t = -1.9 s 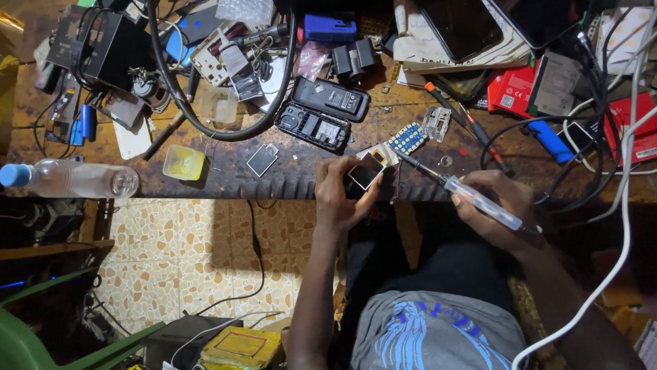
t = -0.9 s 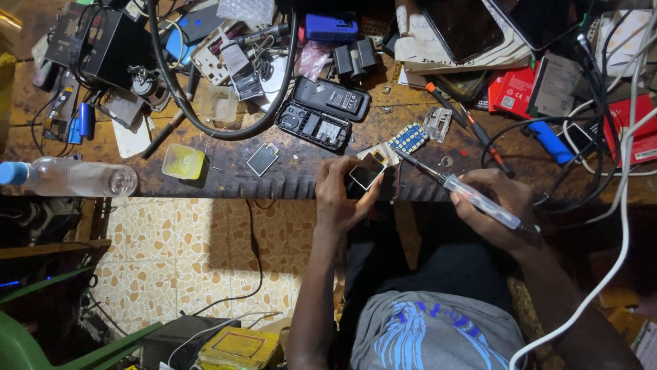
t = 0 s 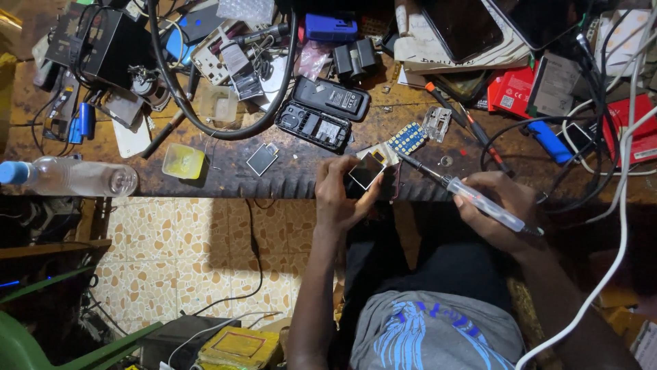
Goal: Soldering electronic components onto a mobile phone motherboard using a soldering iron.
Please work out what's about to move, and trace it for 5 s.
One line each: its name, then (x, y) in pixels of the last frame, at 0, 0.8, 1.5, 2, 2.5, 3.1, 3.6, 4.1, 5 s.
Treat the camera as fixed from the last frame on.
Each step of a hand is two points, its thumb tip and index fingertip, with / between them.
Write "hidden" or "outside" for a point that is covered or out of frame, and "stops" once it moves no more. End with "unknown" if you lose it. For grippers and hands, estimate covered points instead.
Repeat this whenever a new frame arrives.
soldering iron with translucent handle: (469, 194) (498, 207) (495, 259) (541, 281) (507, 225) (478, 223) stops
small phone LCD screen: (365, 172) (389, 215) (433, 287) (422, 293) (376, 210) (368, 209) stops
left hand: (379, 173)/(358, 161) (400, 227)/(374, 205) (450, 302)/(421, 274) (432, 305)/(407, 279) (385, 219)/(367, 202) (380, 217)/(360, 200) stops
right hand: (458, 198)/(467, 184) (500, 229)/(482, 206) (456, 267)/(472, 261) (531, 303)/(551, 261) (497, 222)/(504, 212) (465, 220)/(470, 209) (462, 222)/(468, 212) stops

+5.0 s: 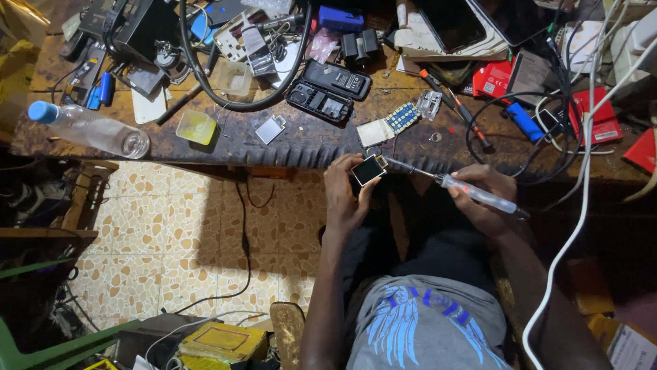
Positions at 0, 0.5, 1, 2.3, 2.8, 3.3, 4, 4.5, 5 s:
soldering iron with translucent handle: (462, 187) (465, 188) (499, 184) (481, 228) (481, 227) (489, 224) (478, 229) stops
small phone LCD screen: (368, 171) (368, 171) (340, 184) (382, 201) (383, 203) (383, 204) (366, 206) stops
left hand: (378, 179)/(360, 162) (379, 179)/(362, 163) (329, 192)/(348, 176) (368, 204)/(395, 193) (370, 207)/(397, 197) (371, 211)/(394, 198) (376, 213)/(356, 197) (378, 215)/(359, 198) (380, 216)/(361, 197)
right hand: (450, 185)/(455, 176) (452, 187)/(458, 177) (504, 183)/(499, 175) (470, 227)/(475, 215) (471, 227)/(475, 215) (480, 226)/(484, 212) (472, 237)/(471, 217) stops

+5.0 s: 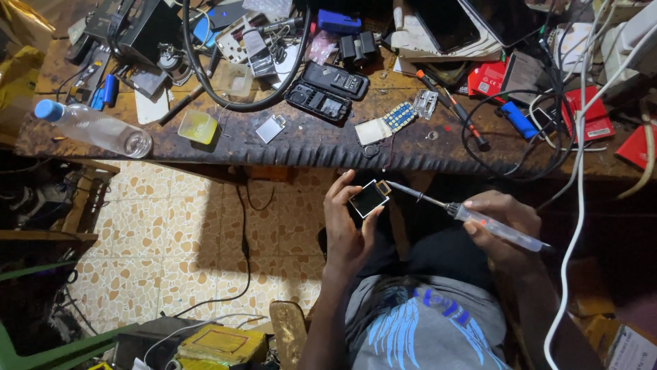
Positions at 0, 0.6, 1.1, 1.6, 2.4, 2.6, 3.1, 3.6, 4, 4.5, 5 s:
soldering iron with translucent handle: (474, 219) (474, 219) (472, 218) (472, 219) (474, 222) (475, 223) (477, 226) (481, 219) (481, 214) (509, 205) (512, 204)
small phone LCD screen: (368, 199) (367, 200) (368, 202) (368, 201) (366, 200) (366, 200) (366, 199) (334, 172) (305, 138) stops
left hand: (378, 208)/(359, 190) (376, 208)/(358, 190) (376, 208)/(359, 191) (378, 209)/(359, 191) (374, 208)/(357, 190) (373, 208)/(357, 190) (373, 207)/(357, 189) (340, 178)/(326, 163) (309, 142)/(295, 132) (268, 137)/(250, 123) (275, 136)/(259, 126)
right hand: (469, 226)/(469, 208) (469, 225)/(469, 208) (466, 224)/(467, 207) (466, 226)/(466, 208) (469, 228)/(467, 211) (471, 232)/(468, 213) (472, 232)/(469, 215) (471, 227)/(478, 210) (474, 219)/(481, 207) (499, 205)/(509, 192) (505, 205)/(513, 193)

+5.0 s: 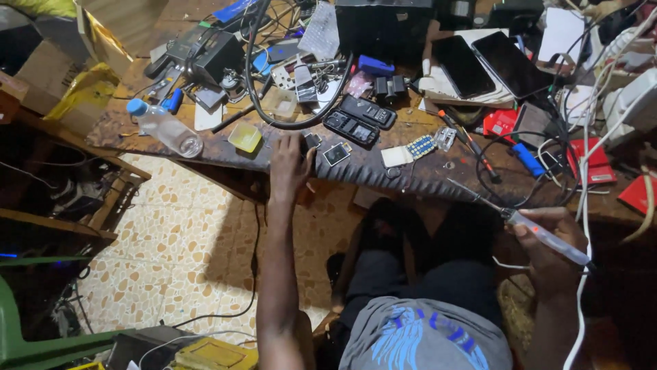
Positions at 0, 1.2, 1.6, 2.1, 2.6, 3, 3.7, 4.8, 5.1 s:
soldering iron with translucent handle: (525, 224) (505, 256) (495, 254) (487, 192) (485, 182) (483, 179) (481, 181) (488, 190) (486, 187)
small phone LCD screen: (311, 142) (458, 271) (435, 264) (402, 153) (403, 147) (404, 141) (403, 144) (405, 135) (404, 137)
left hand: (313, 150)/(301, 140) (463, 292)/(448, 254) (442, 276)/(427, 244) (408, 161)/(394, 142) (407, 153)/(396, 140) (408, 147)/(398, 134) (408, 151)/(397, 137) (408, 142)/(400, 129) (408, 145)/(400, 130)
right hand: (518, 224)/(526, 215) (467, 285)/(484, 268) (466, 274)/(478, 252) (473, 192)/(484, 176) (473, 185)/(480, 171) (473, 179)/(478, 169) (469, 180)/(476, 174) (476, 189)/(480, 181) (476, 185)/(479, 178)

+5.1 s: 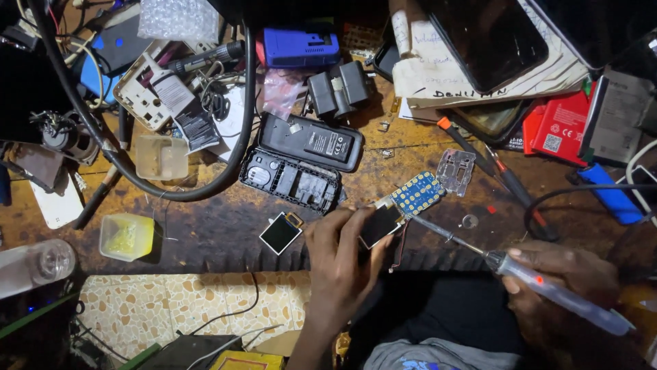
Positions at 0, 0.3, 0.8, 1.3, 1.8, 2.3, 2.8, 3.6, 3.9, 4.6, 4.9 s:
right hand: (508, 266)/(511, 254) (507, 274)/(510, 260) (506, 269)/(511, 257) (500, 268)/(506, 258) (504, 269)/(515, 253) (505, 268)/(512, 252) (498, 266)/(507, 256) (490, 274)/(508, 263) (490, 277)/(506, 262) (504, 284)/(513, 255) (520, 279)/(508, 258)

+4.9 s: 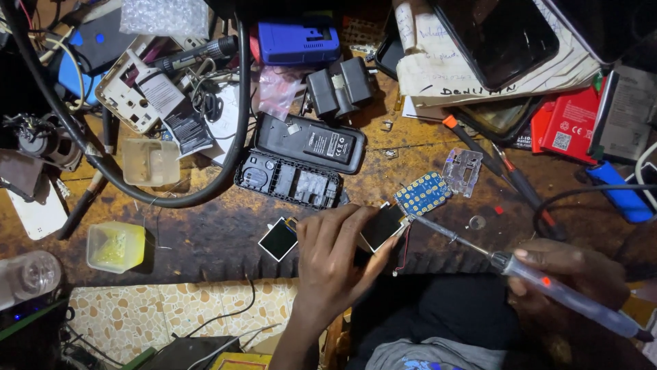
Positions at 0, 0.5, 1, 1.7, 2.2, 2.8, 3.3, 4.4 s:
right hand: (536, 281)/(522, 260) (507, 284)/(524, 255) (501, 283)/(521, 256) (505, 279)/(521, 257) (503, 283)/(520, 259) (534, 287)/(518, 262) (522, 262)/(524, 283) (504, 278)/(520, 256)

